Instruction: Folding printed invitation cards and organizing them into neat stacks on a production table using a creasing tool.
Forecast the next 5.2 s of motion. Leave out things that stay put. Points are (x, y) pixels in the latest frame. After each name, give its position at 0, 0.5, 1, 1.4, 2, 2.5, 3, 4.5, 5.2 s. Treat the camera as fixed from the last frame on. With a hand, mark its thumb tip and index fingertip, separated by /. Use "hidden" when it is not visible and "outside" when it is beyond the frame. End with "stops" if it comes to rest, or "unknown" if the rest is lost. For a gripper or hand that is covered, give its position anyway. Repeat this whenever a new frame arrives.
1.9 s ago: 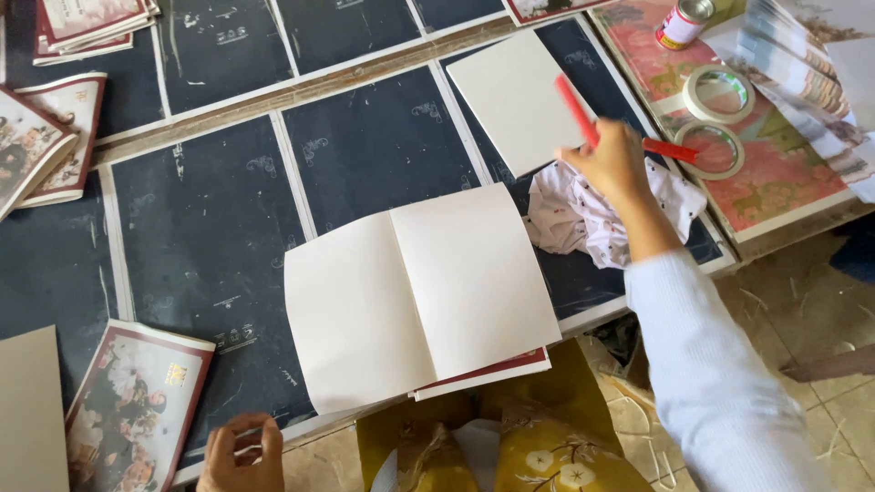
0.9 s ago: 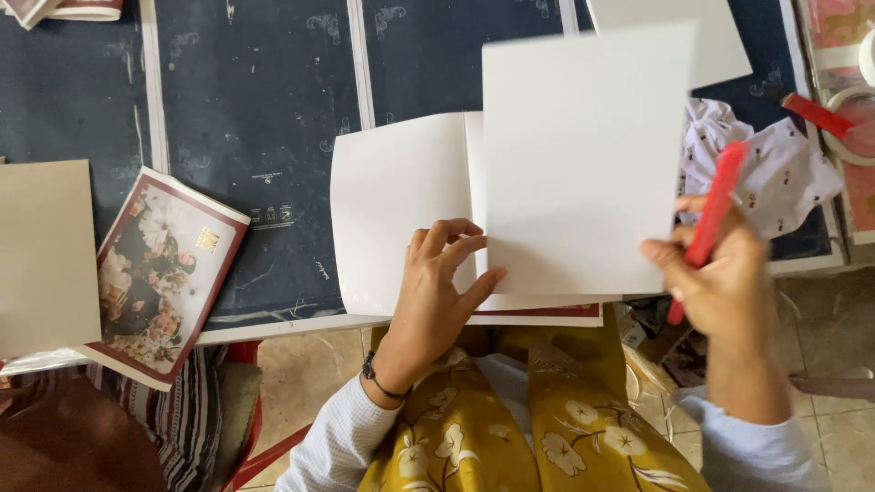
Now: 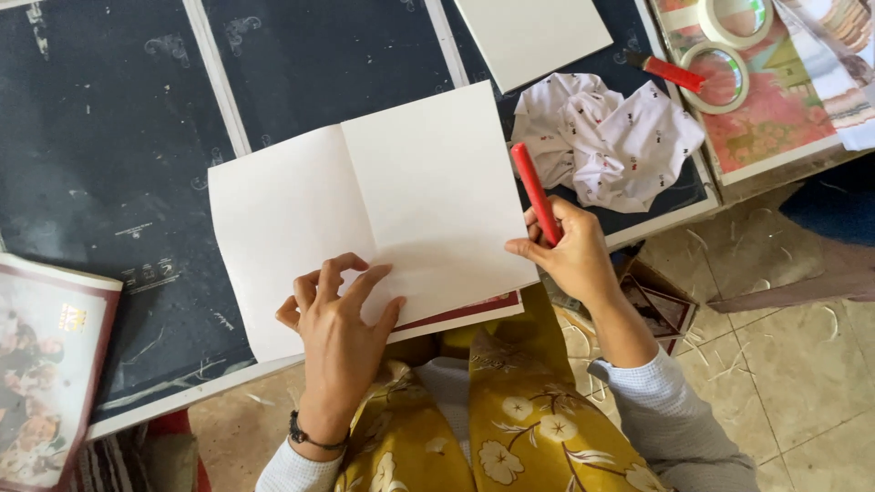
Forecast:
red creasing tool: (539, 201) (528, 207) (582, 171) (380, 177) (455, 146) (578, 189) (511, 270) (477, 294) (486, 294)
maroon-bordered invitation card: (362, 225) (359, 228) (430, 219) stops
maroon-bordered invitation card: (41, 376) (41, 376) (41, 376) (41, 376) (41, 376) (21, 363) (314, 206) (339, 237) (313, 240)
left hand: (397, 299)/(389, 270) (294, 386)/(258, 331) (484, 332)/(473, 273) (480, 347)/(502, 311) (486, 364)/(496, 317) (92, 374)/(54, 346) (207, 277)/(211, 247) (428, 313)/(424, 309) (406, 315)/(400, 306)
right hand: (506, 246)/(528, 228) (501, 254)/(527, 239) (599, 193)/(590, 170) (389, 169)/(349, 176) (468, 152)/(436, 124) (583, 190)/(571, 190) (496, 297)/(482, 270) (447, 306)/(443, 277) (463, 303)/(446, 289)

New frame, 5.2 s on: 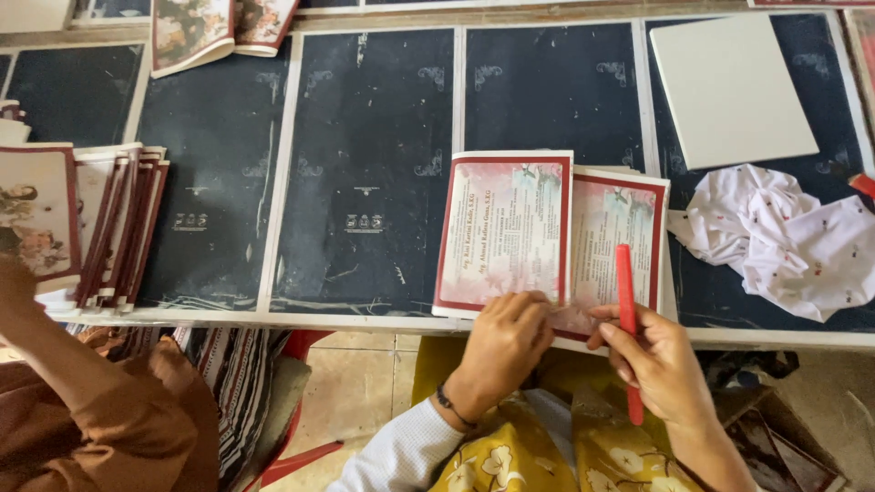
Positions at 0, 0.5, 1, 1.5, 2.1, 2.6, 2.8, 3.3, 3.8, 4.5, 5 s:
red creasing tool: (629, 332) (731, 276) (707, 291) (704, 288) (701, 327) (714, 316) (738, 316) (719, 295) (810, 98) (818, 287) (737, 323)
maroon-bordered invitation card: (505, 232) (368, 245) (295, 277) stops
maroon-bordered invitation card: hidden (261, 53) (282, 59) (394, 36) (616, 236) (650, 235) (606, 208) (550, 254) (560, 246) (554, 235) (539, 245)
white insert board: (733, 90) (733, 90) (733, 90) (733, 90) (733, 90) (733, 90) (733, 90) (733, 90) (720, 94) (687, 203) (629, 250)
left hand: (551, 322)/(550, 312) (345, 313)/(349, 311) (308, 105)/(295, 65) (334, 54)/(325, 62) (591, 288)/(596, 250) (622, 318)/(628, 309) (440, 268)/(440, 252) (395, 319)/(391, 328) (555, 357)/(557, 313) (549, 294)/(545, 269) (537, 318)/(541, 287)
right hand: (604, 333)/(590, 316) (710, 286)/(712, 277) (701, 281)/(708, 293) (695, 279)/(704, 285) (661, 327)/(661, 318) (666, 323)/(671, 314) (702, 320)/(705, 313) (698, 318)/(699, 306) (750, 119)/(813, 114) (738, 284)/(767, 261) (684, 315)/(706, 298)

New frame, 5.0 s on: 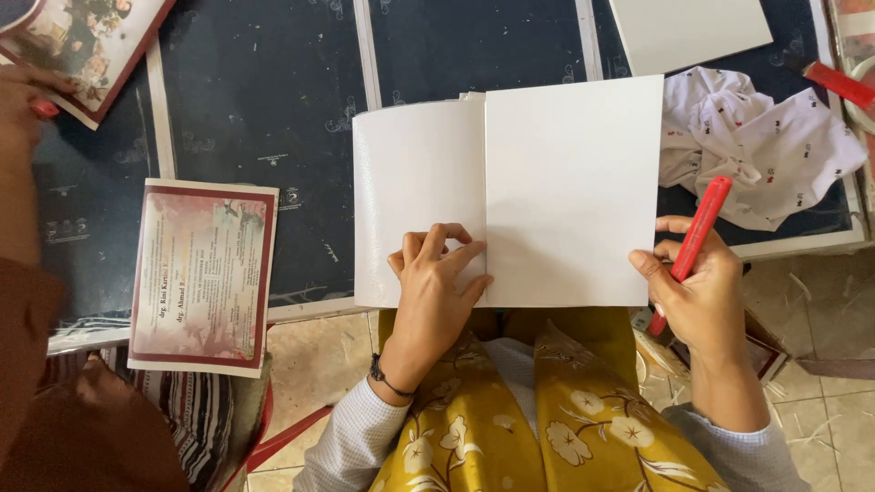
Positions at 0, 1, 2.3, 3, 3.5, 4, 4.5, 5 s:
red creasing tool: (689, 254) (653, 217) (516, 141) (613, 189) (799, 307) outside (756, 396) (795, 389)
maroon-bordered invitation card: (205, 276) (205, 276) (205, 276) (402, 302) outside outside (745, 348) (729, 342)
maroon-bordered invitation card: (472, 202) (467, 202) (545, 203) (527, 190) stops
white insert board: (571, 193) (553, 202) hidden hidden hidden hidden hidden hidden
maroon-bordered invitation card: hidden hidden (130, 146) (130, 146) (130, 146) (130, 146) (130, 146) (105, 147)
left hand: (484, 279)/(484, 245) (466, 350)/(487, 340) (503, 328)/(520, 304) unknown
right hand: (636, 253)/(658, 231) (611, 254)/(632, 238) (506, 158)/(472, 136) (621, 213)/(613, 174) (771, 355)/(733, 249) outside (723, 373)/(729, 382) (251, 340)/(253, 327)

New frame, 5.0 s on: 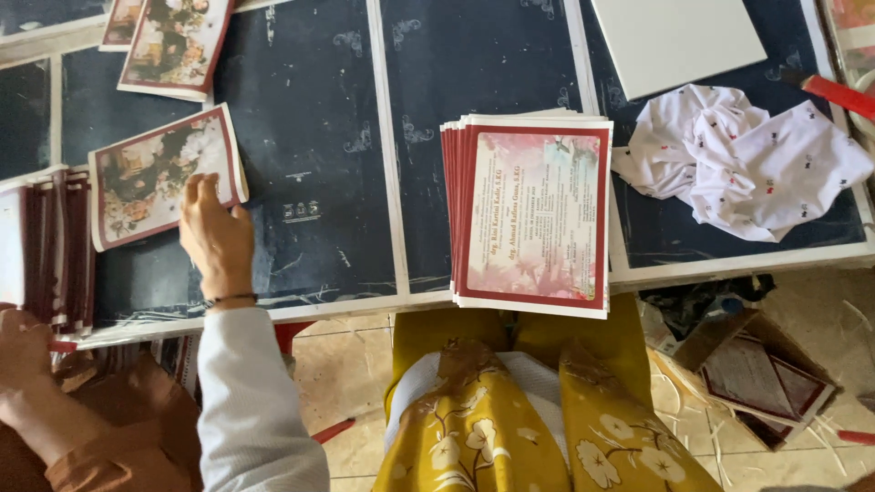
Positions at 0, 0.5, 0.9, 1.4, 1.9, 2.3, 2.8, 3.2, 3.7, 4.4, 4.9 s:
red creasing tool: (859, 437) (846, 293) (645, 283) (642, 300) (661, 246) (729, 98) outside (845, 12) (689, 266) (663, 239) (649, 237)
maroon-bordered invitation card: (167, 178) (255, 135) (516, 204) (533, 213) (484, 201) (483, 220) (483, 220) (483, 220) (466, 220) (470, 219) (474, 219)
white insert board: (680, 38) (680, 38) (680, 38) (680, 38) (680, 38) (680, 38) (660, 10) outside (561, 199) (552, 213) (550, 216)
left hand: (238, 213)/(222, 185) (191, 176)/(183, 155) (439, 163)/(420, 126) (600, 332)/(589, 299) (345, 291)/(352, 281) (340, 306)/(336, 304) (339, 283)/(337, 275) (408, 256)/(409, 241) (483, 298)/(480, 266) (479, 304)/(481, 269) (479, 335)/(497, 315)
right hand: (282, 357)/(284, 344) (451, 235)/(467, 208) (597, 285)/(600, 280) (611, 273)/(607, 275) (631, 270)/(647, 236) (681, 134)/(725, 142) (700, 37)/(770, 11) (771, 23)/outside (628, 269)/(659, 239) (609, 274)/(641, 249) (604, 273)/(632, 252)

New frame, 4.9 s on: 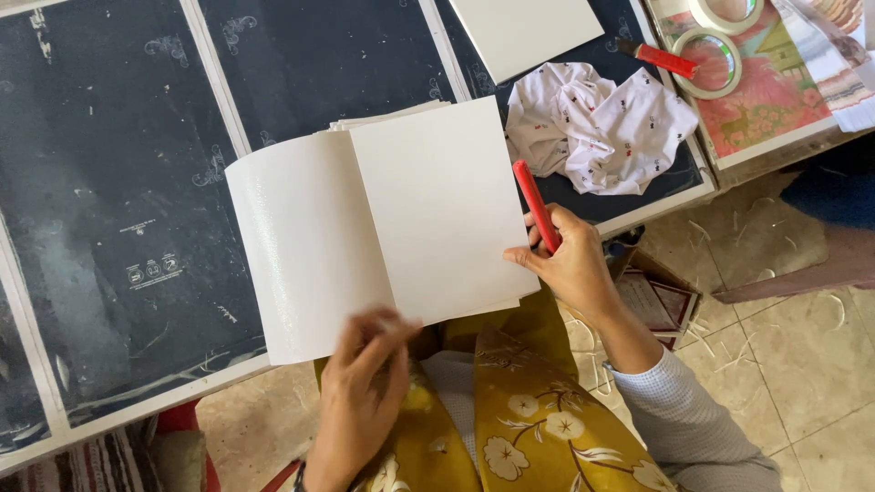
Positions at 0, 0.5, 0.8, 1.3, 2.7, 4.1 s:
red creasing tool: (537, 212) (512, 217) (521, 235) (419, 307) (596, 190) (557, 271)
maroon-bordered invitation card: (372, 225) (336, 237) (422, 213) (425, 215) (398, 215) (398, 215)
maroon-bordered invitation card: hidden hidden hidden outside outside (495, 193)
left hand: (401, 350)/(414, 326) (390, 295)/(387, 277) (471, 306)/(448, 246) (464, 346)/(481, 323) outside (524, 304)/(504, 288)
right hand: (506, 254)/(526, 229) (491, 247)/(515, 255) (503, 276)/(522, 238) (394, 303)/(363, 298) (609, 196)/(595, 192) (527, 279)/(526, 275)

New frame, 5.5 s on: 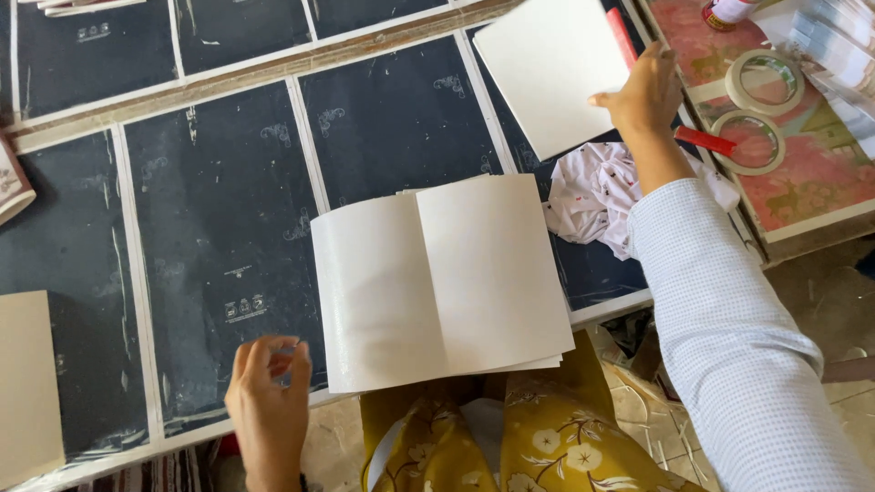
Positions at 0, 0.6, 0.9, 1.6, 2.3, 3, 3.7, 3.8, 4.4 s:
red creasing tool: (628, 48) (623, 300) (611, 303) (586, 273) (555, 283) (626, 237) (437, 196) (415, 269) (479, 349)
maroon-bordered invitation card: (433, 283) (418, 280) (420, 279) (421, 280) (384, 281) (472, 275) (479, 279) stops
white insert board: (554, 71) (500, 253) (492, 264) (494, 274) (477, 277) hidden hidden hidden hidden
left hand: (300, 349)/(297, 345) (445, 352)/(437, 323) (444, 358)/(438, 326) (442, 358)/(443, 330) (405, 369)/(404, 337) (517, 381)/(530, 352) (506, 393)/(533, 368) (508, 398)/(529, 375) (508, 406)/(524, 382)
right hand: (590, 97)/(655, 54) (580, 307)/(594, 278) (571, 310)/(584, 282) (551, 313)/(574, 300) (540, 307)/(546, 310) (634, 258)/(625, 227) (432, 210)/(416, 195) (413, 270)/(408, 270) (481, 328)/(431, 322)

